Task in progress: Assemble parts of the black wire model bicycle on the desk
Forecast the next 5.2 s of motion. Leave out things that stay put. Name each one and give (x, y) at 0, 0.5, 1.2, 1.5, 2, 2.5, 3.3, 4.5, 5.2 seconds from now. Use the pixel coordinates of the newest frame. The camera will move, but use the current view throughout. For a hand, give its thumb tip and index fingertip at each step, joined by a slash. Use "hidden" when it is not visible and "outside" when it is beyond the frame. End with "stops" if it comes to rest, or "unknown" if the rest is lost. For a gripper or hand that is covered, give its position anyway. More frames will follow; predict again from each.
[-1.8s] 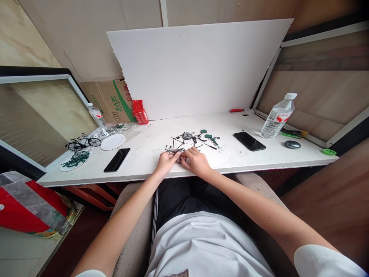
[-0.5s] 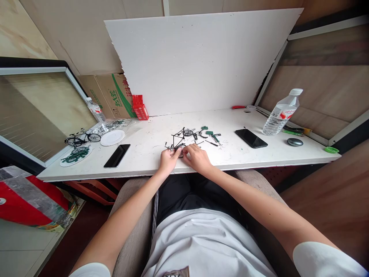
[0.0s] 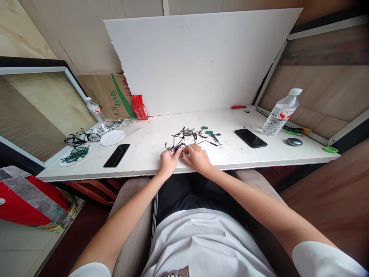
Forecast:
black wire model bicycle frame with front wheel: (176, 145) (177, 146) (177, 144) (178, 145) (176, 143) (178, 145) (179, 146) (180, 144) (167, 137)
left hand: (183, 149)/(182, 152) (183, 149)/(182, 152) (182, 150)/(181, 151) (182, 151)/(181, 147) (181, 149)/(180, 150) (182, 150)/(181, 147) (183, 149)/(181, 144) (185, 149)/(183, 144) (173, 142)/(172, 144)
right hand: (184, 152)/(185, 153) (184, 152)/(185, 153) (184, 152)/(185, 153) (183, 151)/(183, 153) (184, 151)/(182, 151) (183, 149)/(182, 150) (184, 148)/(183, 150) (187, 149)/(188, 152) (201, 132)/(199, 138)

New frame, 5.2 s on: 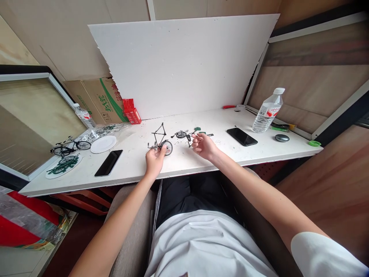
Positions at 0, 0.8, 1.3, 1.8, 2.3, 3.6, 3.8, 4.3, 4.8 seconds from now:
black wire model bicycle frame with front wheel: (160, 141) (162, 144) (161, 145) (162, 146) (162, 146) (165, 150) (167, 155) stops
small black model bicycle saddle: (172, 136) (172, 136) (172, 136) (171, 136) (178, 137) (177, 135) (183, 139) (176, 146) (177, 146)
left hand: (166, 146)/(165, 148) (169, 149)/(166, 149) (166, 150)/(166, 146) (167, 150)/(168, 147) (166, 151)/(168, 149) (167, 156)/(169, 154) (169, 162)/(172, 160) (170, 158)/(173, 161) (171, 153)/(174, 157)
right hand: (194, 134)/(192, 140) (200, 140)/(195, 133) (183, 138)/(178, 134) (174, 138)/(172, 138) (181, 135)/(176, 136) (180, 134)/(176, 135) (182, 137)/(179, 139) (179, 144)/(174, 142) (180, 147)/(175, 143)

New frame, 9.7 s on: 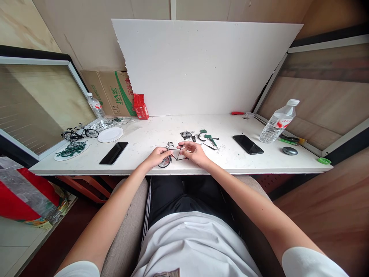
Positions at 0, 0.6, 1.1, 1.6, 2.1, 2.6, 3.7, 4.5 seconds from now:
black wire model bicycle frame with front wheel: (172, 154) (172, 154) (172, 154) (172, 155) (173, 156) (173, 156) (156, 148) (156, 148)
small black model bicycle saddle: (179, 147) (179, 148) (180, 148) (181, 149) (181, 149) (181, 149) (162, 142) (163, 143)
left hand: (175, 151)/(173, 157) (175, 151)/(173, 157) (175, 150)/(173, 156) (175, 151)/(174, 157) (175, 152)/(174, 158) (176, 152)/(174, 158) (155, 146)/(152, 151) (155, 146)/(153, 149)
right hand: (180, 151)/(179, 144) (180, 152)/(178, 146) (180, 151)/(177, 145) (182, 155)/(177, 146) (183, 155)/(177, 149) (183, 155)/(178, 149) (200, 144)/(198, 140) (196, 150)/(192, 142)

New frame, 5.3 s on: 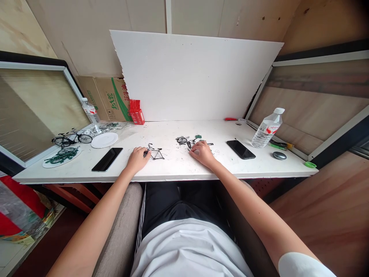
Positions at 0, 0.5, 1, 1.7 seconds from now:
right hand: (190, 152)/(191, 153) (192, 149)/(192, 151) (197, 146)/(192, 148) (193, 147)/(190, 150)

